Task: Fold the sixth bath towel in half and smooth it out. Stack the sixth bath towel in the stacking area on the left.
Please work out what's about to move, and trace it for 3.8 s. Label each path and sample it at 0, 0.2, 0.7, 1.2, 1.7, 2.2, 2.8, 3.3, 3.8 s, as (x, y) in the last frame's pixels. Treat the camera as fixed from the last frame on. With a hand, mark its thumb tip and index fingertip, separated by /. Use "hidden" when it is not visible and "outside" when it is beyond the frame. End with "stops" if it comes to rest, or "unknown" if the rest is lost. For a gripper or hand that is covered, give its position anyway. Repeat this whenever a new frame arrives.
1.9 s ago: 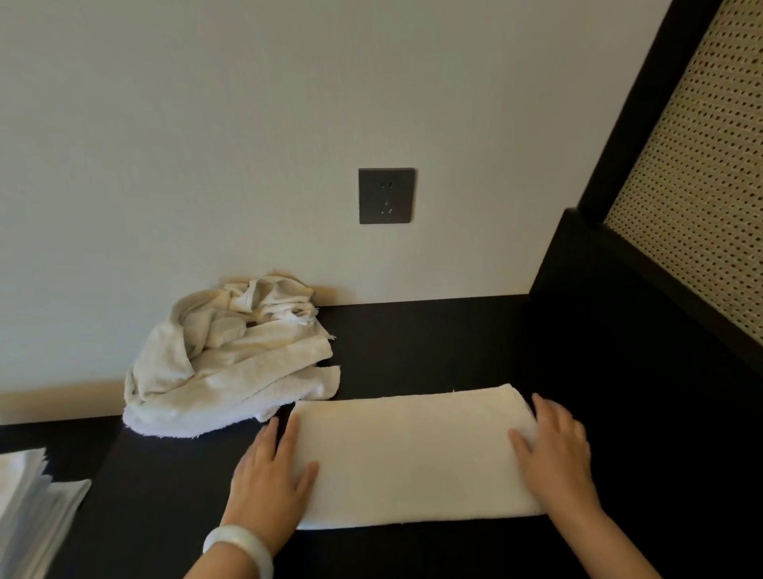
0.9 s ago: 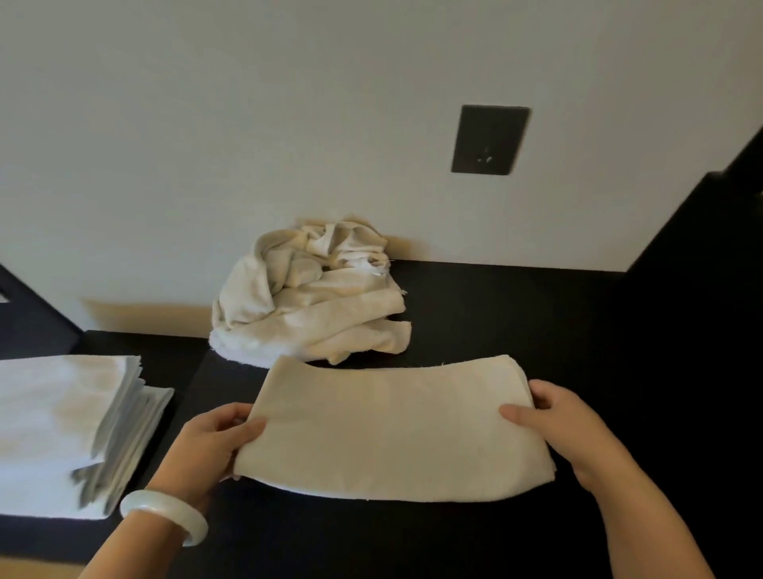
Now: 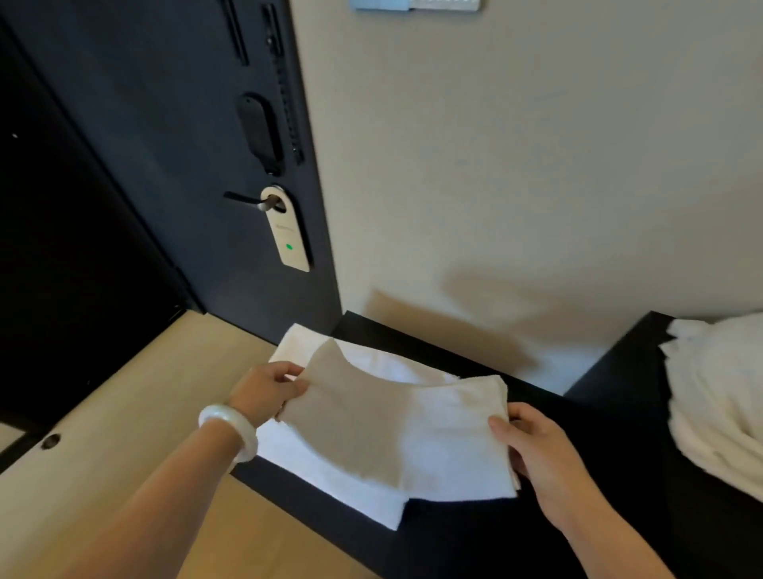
white towel: (403, 436) (376, 406) (364, 402) (374, 383) stops
white towel with faint stain: (725, 394) (725, 394) (725, 394) (725, 394) (725, 394) (725, 394) outside outside outside
left hand: (305, 380)/(310, 380) (287, 347)/(291, 346) (272, 370)/(273, 371) (330, 404)/(323, 364) (347, 410)/(347, 379) (677, 431)/(671, 383) outside outside outside
right hand: (489, 422)/(485, 423) (454, 390)/(451, 391) (443, 419)/(442, 414) (398, 418)/(412, 373) (437, 416)/(450, 387) outside outside outside unknown

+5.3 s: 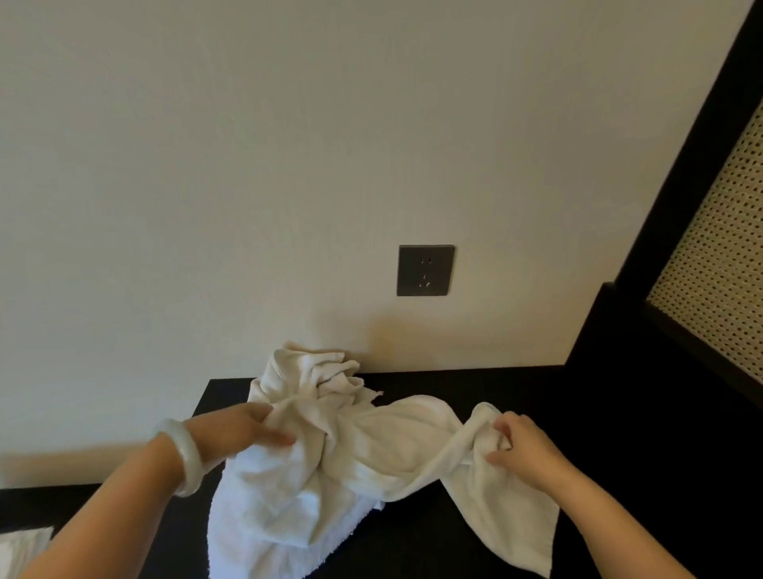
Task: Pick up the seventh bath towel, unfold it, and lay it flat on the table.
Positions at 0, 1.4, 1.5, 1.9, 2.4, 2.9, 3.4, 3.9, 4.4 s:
white towel with faint stain: (399, 448) (400, 489) (419, 494) (463, 509) (455, 497) (460, 498) (485, 430) (459, 381) (451, 400)
left hand: (299, 446)/(301, 431) (421, 467)/(415, 463) (400, 466)/(386, 452) (414, 474)/(455, 424) (393, 558)/(404, 548) (450, 510)/(424, 498) (357, 319)/(365, 319) (297, 274)/(295, 278) (289, 270)/(293, 285)
right hand: (484, 450)/(491, 429) (469, 528)/(459, 492) (509, 509)/(500, 490) (588, 513)/(583, 509) (587, 500)/(584, 499) (576, 496)/(573, 492) (654, 374)/(659, 358) (632, 322)/(639, 324) (632, 375)/(632, 358)

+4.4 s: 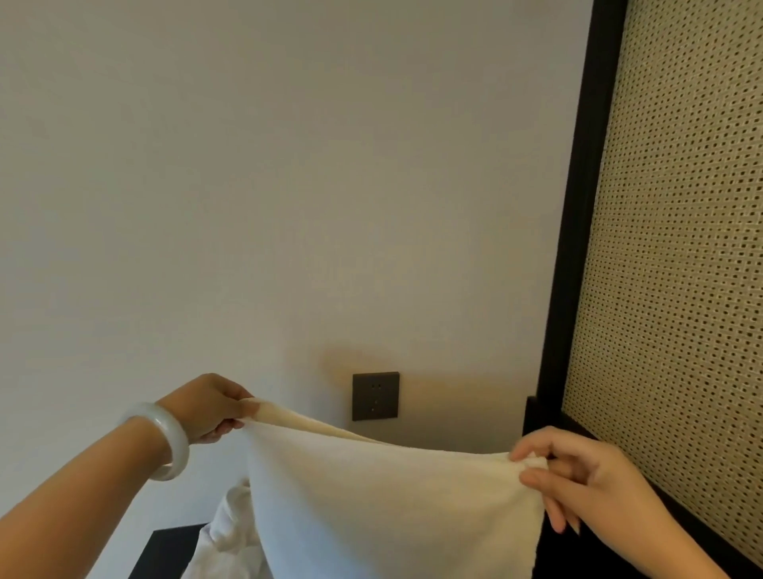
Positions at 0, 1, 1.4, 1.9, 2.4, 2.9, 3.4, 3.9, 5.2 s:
white towel with faint stain: (393, 519) (410, 507) (439, 452) outside outside outside outside outside outside
left hand: (255, 406)/(258, 420) (273, 375)/(265, 378) (299, 368)/(298, 368) outside outside outside outside outside outside/(344, 574)
right hand: (519, 479)/(511, 464) (573, 394)/(565, 380) (606, 384)/(595, 374) outside outside outside outside outside outside/(490, 550)

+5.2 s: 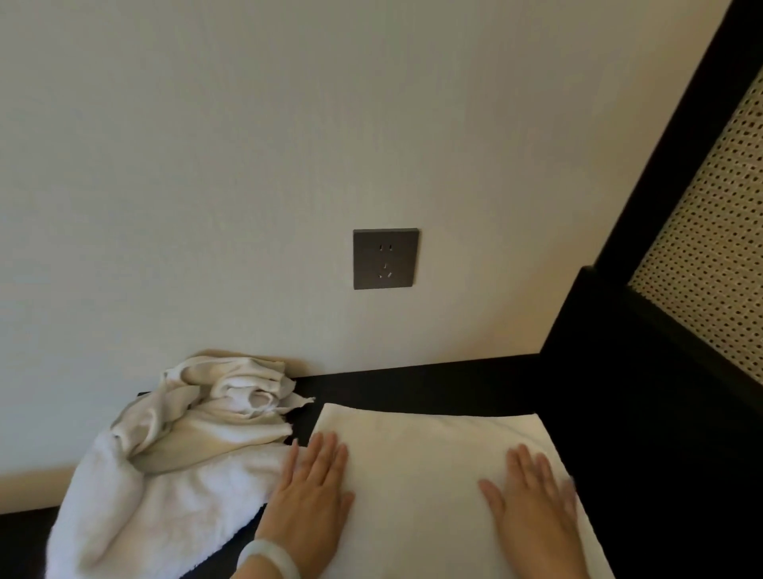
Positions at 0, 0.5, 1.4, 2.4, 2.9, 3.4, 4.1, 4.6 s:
white towel with faint stain: (435, 507) (435, 507) (435, 507) (435, 507) (435, 507) (435, 507) outside (441, 573)
left hand: (357, 490)/(346, 443) (394, 470)/(379, 416) (356, 446)/(332, 404) (368, 561)/(360, 496) outside outside outside (301, 564)/(296, 574)
right hand: (481, 462)/(510, 428) (502, 428)/(529, 394) (468, 456)/(485, 413) (537, 536)/(563, 487) outside/(509, 562) outside outside (585, 577)/(577, 578)

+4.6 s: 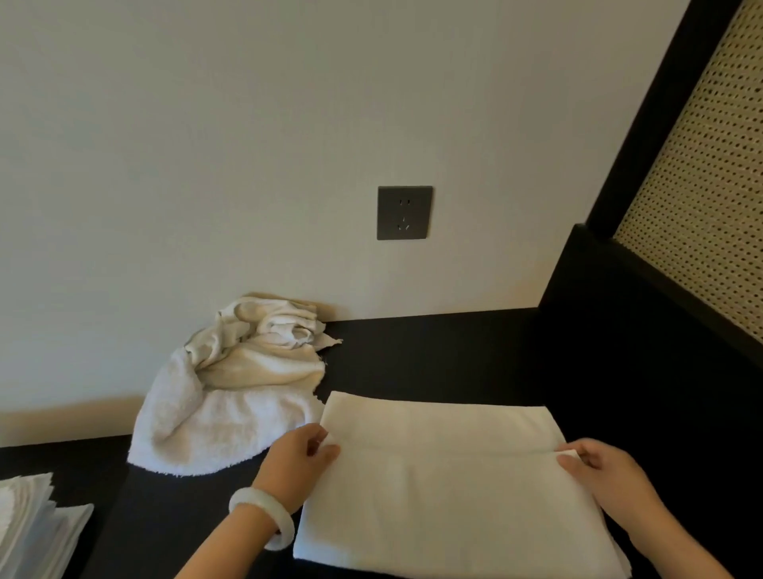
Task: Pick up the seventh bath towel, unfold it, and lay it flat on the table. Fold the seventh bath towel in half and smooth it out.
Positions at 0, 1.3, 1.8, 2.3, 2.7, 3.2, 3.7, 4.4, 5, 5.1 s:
white towel with faint stain: (447, 489) (436, 469) (451, 468) stops
left hand: (339, 443)/(334, 451) (330, 392)/(339, 389) (432, 450)/(428, 436) (427, 456)/(425, 425) (430, 447)/(429, 403) (400, 476)/(396, 424) (325, 491)/(315, 494) (327, 469)/(330, 429) (376, 458)/(371, 411) (370, 458)/(359, 411)
right hand: (562, 461)/(556, 461) (543, 407)/(550, 407) (441, 420)/(449, 393) (462, 452)/(479, 430) (549, 465)/(584, 436) (494, 482)/(518, 441) (326, 440)/(321, 398) (338, 424)/(336, 388) (544, 449)/(563, 413) (556, 452)/(582, 421)

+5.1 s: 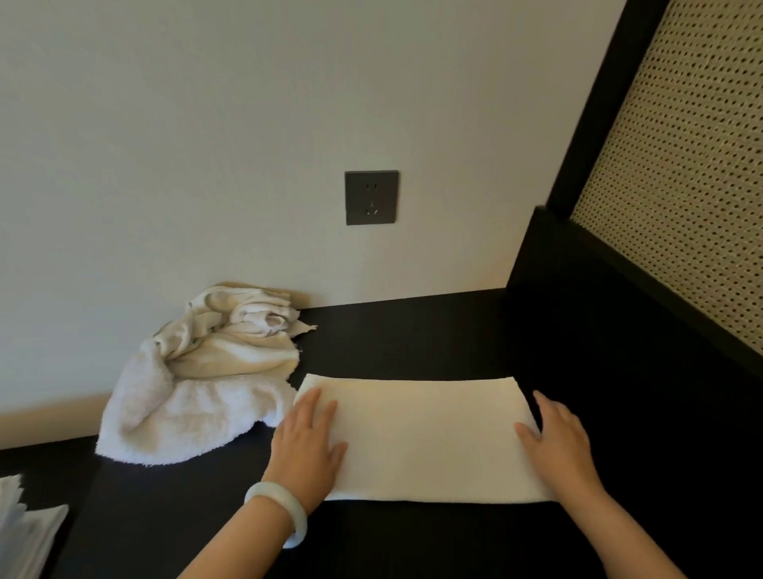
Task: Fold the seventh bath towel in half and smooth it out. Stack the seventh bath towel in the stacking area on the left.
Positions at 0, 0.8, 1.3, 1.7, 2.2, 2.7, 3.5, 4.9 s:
white towel with faint stain: (423, 439) (385, 449) (126, 511) outside outside outside outside outside
fluffy white towel: (179, 412) (179, 412) (179, 412) (179, 412) (179, 412) (179, 412) (179, 412) (322, 392)
left hand: (345, 434)/(334, 391) (273, 426)/(282, 414) outside outside outside outside outside (261, 386)/(262, 358)
right hand: (520, 418)/(543, 388) (463, 371)/(462, 364) (192, 398)/(183, 387) outside outside outside outside (359, 364)/(337, 348)

